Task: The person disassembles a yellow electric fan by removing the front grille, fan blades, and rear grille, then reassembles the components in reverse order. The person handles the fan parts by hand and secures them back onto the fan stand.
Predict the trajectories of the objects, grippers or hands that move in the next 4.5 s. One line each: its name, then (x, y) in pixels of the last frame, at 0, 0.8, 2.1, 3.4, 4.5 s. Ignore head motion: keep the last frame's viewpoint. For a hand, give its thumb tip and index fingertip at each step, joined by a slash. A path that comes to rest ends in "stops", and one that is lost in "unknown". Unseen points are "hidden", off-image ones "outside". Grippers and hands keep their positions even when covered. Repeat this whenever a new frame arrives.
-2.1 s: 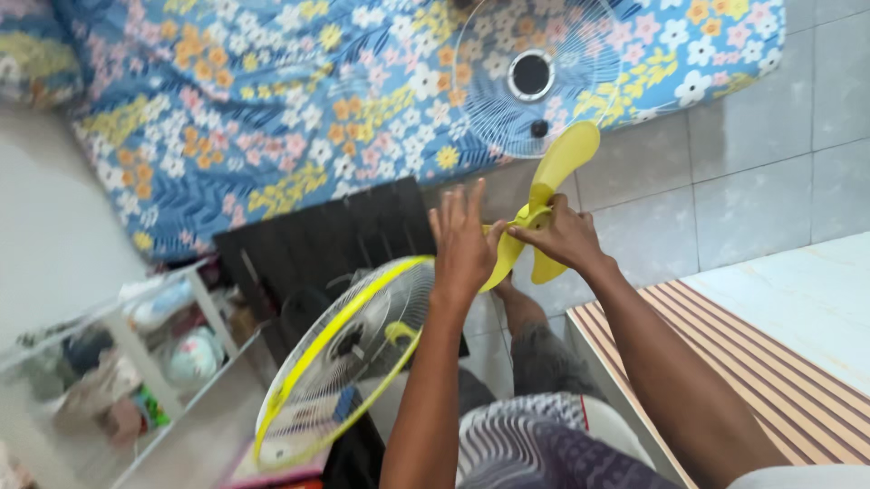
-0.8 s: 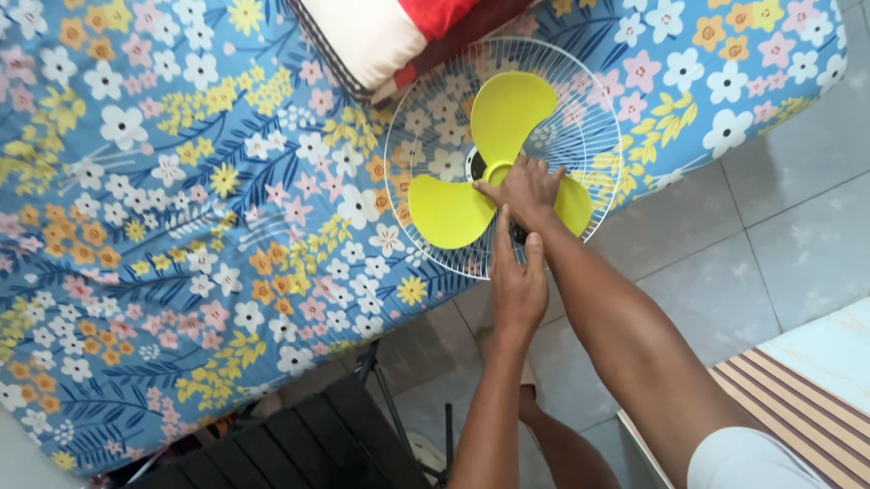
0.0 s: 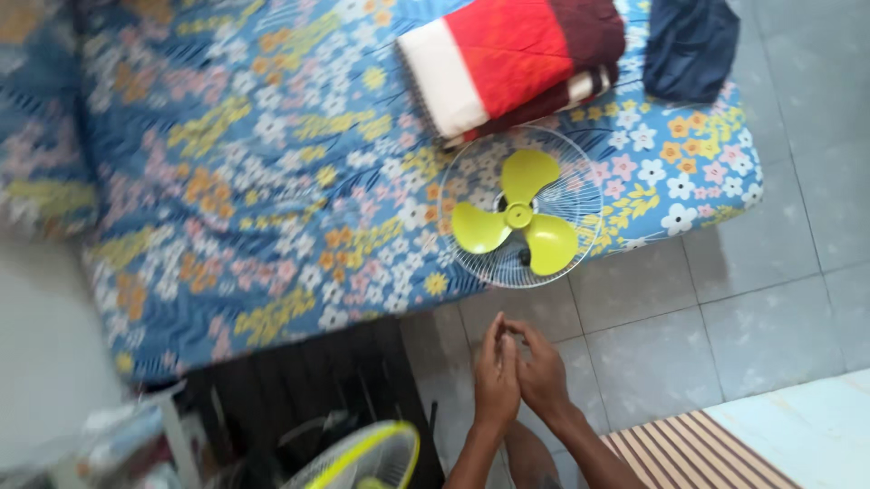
left hand: (507, 339)/(499, 317) outside outside/(312, 463) outside/(307, 473) outside/(302, 480)
right hand: (508, 341)/(507, 320) outside outside outside outside

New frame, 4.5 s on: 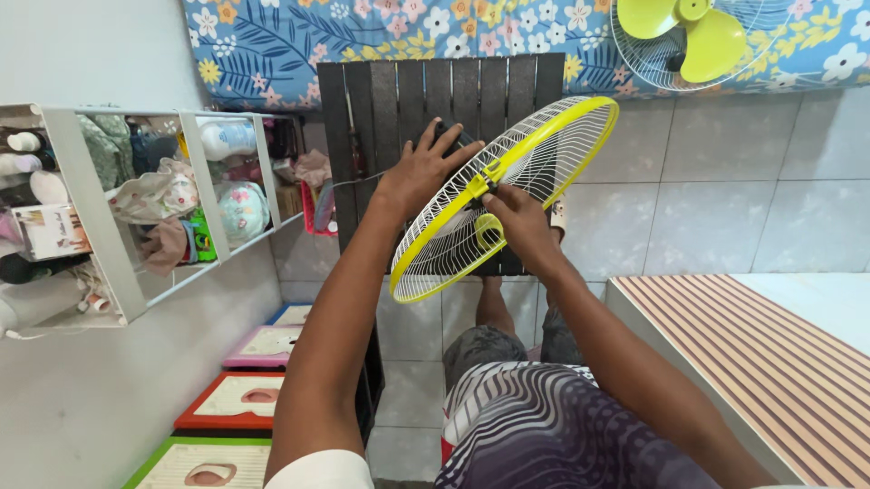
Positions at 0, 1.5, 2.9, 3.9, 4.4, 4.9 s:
white fan grille with yellow rim: (500, 197) (500, 197) (504, 205) (517, 226) (621, 238) (798, 173)
black grille lock nut: (481, 200) (503, 201) (516, 223) (647, 225) (716, 227) (825, 201)
left hand: (462, 197)/(481, 143) (444, 185)/(470, 139) (411, 250)/(428, 194) (428, 278)/(447, 226) (538, 273)/(569, 216) (671, 218)/(660, 182)
right hand: (491, 201)/(489, 193) (487, 200)/(496, 195) (504, 234)/(518, 206) (598, 169)/(616, 151) (736, 203)/(759, 184) (853, 182)/(827, 159)

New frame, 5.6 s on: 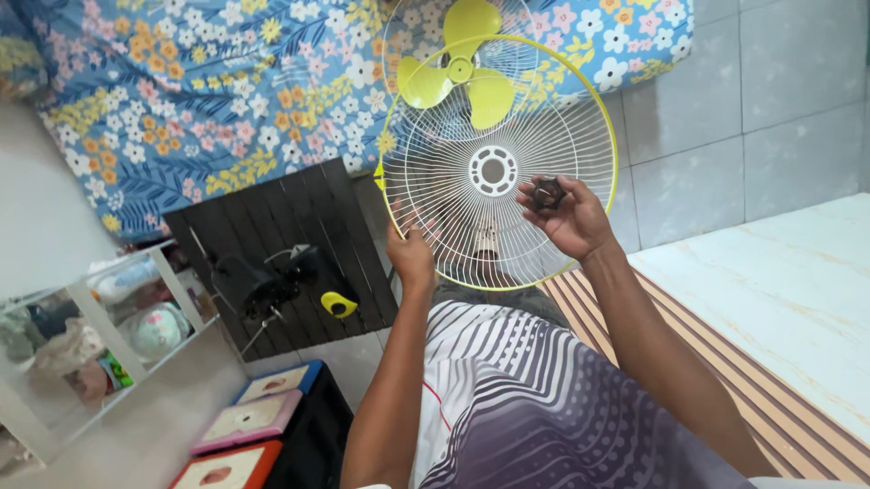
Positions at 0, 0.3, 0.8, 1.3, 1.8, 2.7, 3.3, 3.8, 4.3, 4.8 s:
white fan grille with yellow rim: (495, 168) (491, 127) (468, 82) (458, 69) (459, 66) (448, 92) stops
black grille lock nut: (546, 194) (543, 158) (508, 103) (479, 81) (479, 77) (466, 86) stops
black fan motor and stand: (254, 284) (254, 284) (254, 284) (254, 284) (254, 284) (254, 284) (254, 284) (254, 284) (250, 299) (237, 301)
left hand: (416, 226)/(398, 203) (408, 179)/(394, 156) (398, 129)/(386, 113) (402, 110)/(392, 101) (403, 108)/(383, 98) (433, 133)/(411, 121) (371, 273)/(356, 267) (322, 353)/(318, 347) (266, 336)/(221, 335) (257, 334)/(199, 325)
right hand: (563, 179)/(537, 179) (563, 135)/(534, 132) (492, 99)/(500, 81) (464, 78)/(474, 55) (464, 77)/(474, 53) (442, 126)/(443, 116) (373, 272)/(369, 262) (321, 311)/(330, 305) (273, 322)/(290, 299) (256, 319)/(276, 315)

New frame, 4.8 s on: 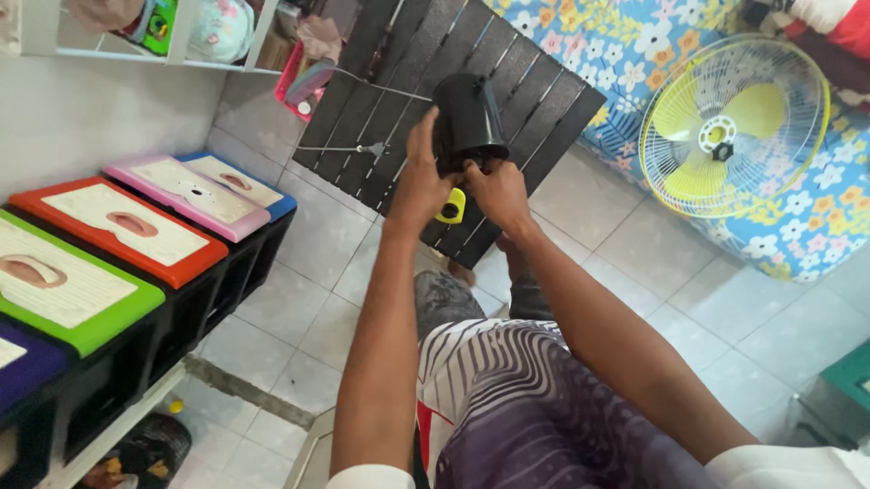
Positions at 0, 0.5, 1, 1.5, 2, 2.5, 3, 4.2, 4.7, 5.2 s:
black fan motor and stand: (469, 122) (480, 128) (484, 138) (479, 137) (481, 139) (480, 138) (475, 142) stops
left hand: (463, 179)/(438, 107) (466, 169)/(477, 80) (462, 180)/(479, 88) (465, 180)/(475, 85) (460, 184)/(471, 87) (461, 183)/(468, 86) (463, 182)/(466, 86) (460, 182)/(464, 91) stops
right hand: (470, 162)/(475, 176) (472, 165)/(485, 180) (472, 173)/(486, 177) (471, 168)/(496, 161) (488, 165)/(470, 178) (483, 167)/(474, 184) (471, 180)/(491, 170) (473, 173)/(471, 188) (468, 179)/(484, 191) (470, 175)/(487, 193)

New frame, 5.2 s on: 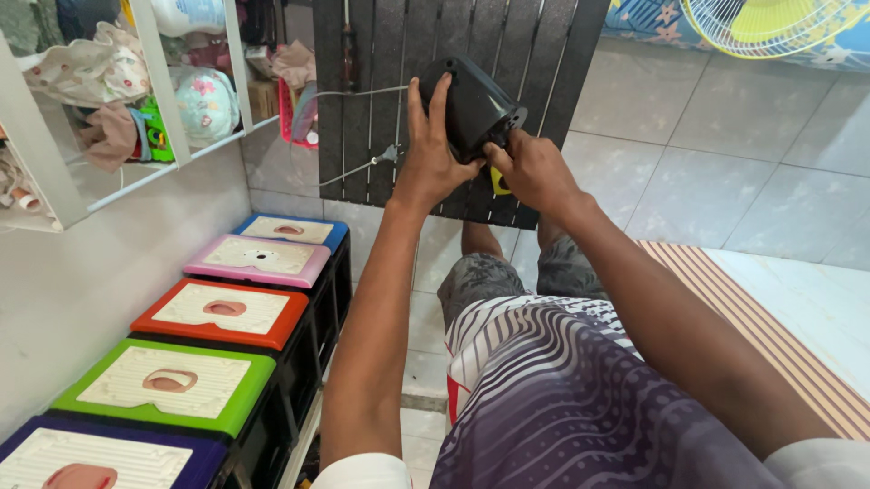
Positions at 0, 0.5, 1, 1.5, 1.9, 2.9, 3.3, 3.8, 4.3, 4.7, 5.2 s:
right hand: (488, 150)/(513, 157) (492, 158)/(516, 157) (501, 143)/(500, 170) (488, 166)/(510, 159) (510, 142)/(491, 167) (510, 140)/(493, 172) (492, 161)/(514, 156) (491, 160)/(515, 153) (498, 151)/(515, 159) (500, 150)/(517, 155) (504, 148)/(501, 172)

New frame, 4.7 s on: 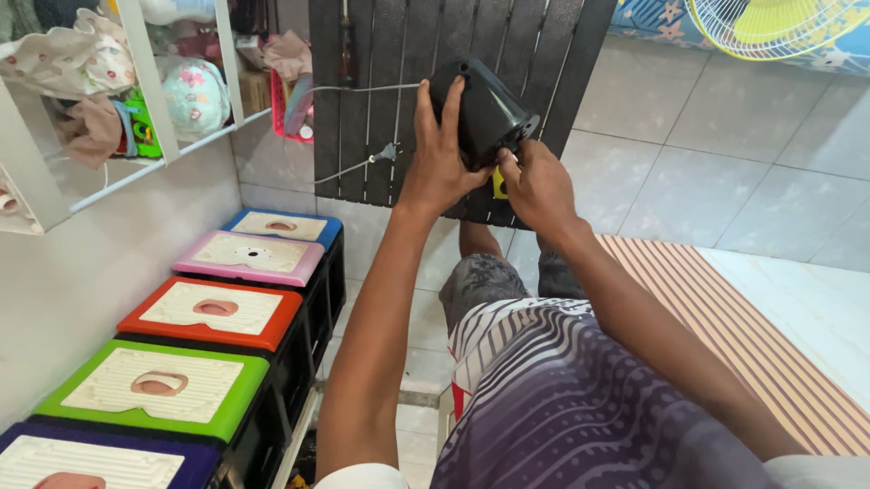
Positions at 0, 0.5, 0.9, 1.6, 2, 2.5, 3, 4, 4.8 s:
left hand: (498, 165)/(456, 76) (494, 169)/(457, 77) (495, 169)/(459, 78) (494, 168)/(457, 78) (496, 169)/(457, 78) (499, 166)/(455, 76) (495, 166)/(455, 78) (498, 165)/(447, 80) (478, 169)/(434, 117)
right hand: (503, 151)/(519, 156) (507, 149)/(502, 172) (513, 143)/(507, 163) (511, 141)/(499, 169) (505, 142)/(501, 161) (488, 153)/(513, 152) (497, 145)/(510, 158) (518, 135)/(500, 158) (501, 157)/(498, 88)

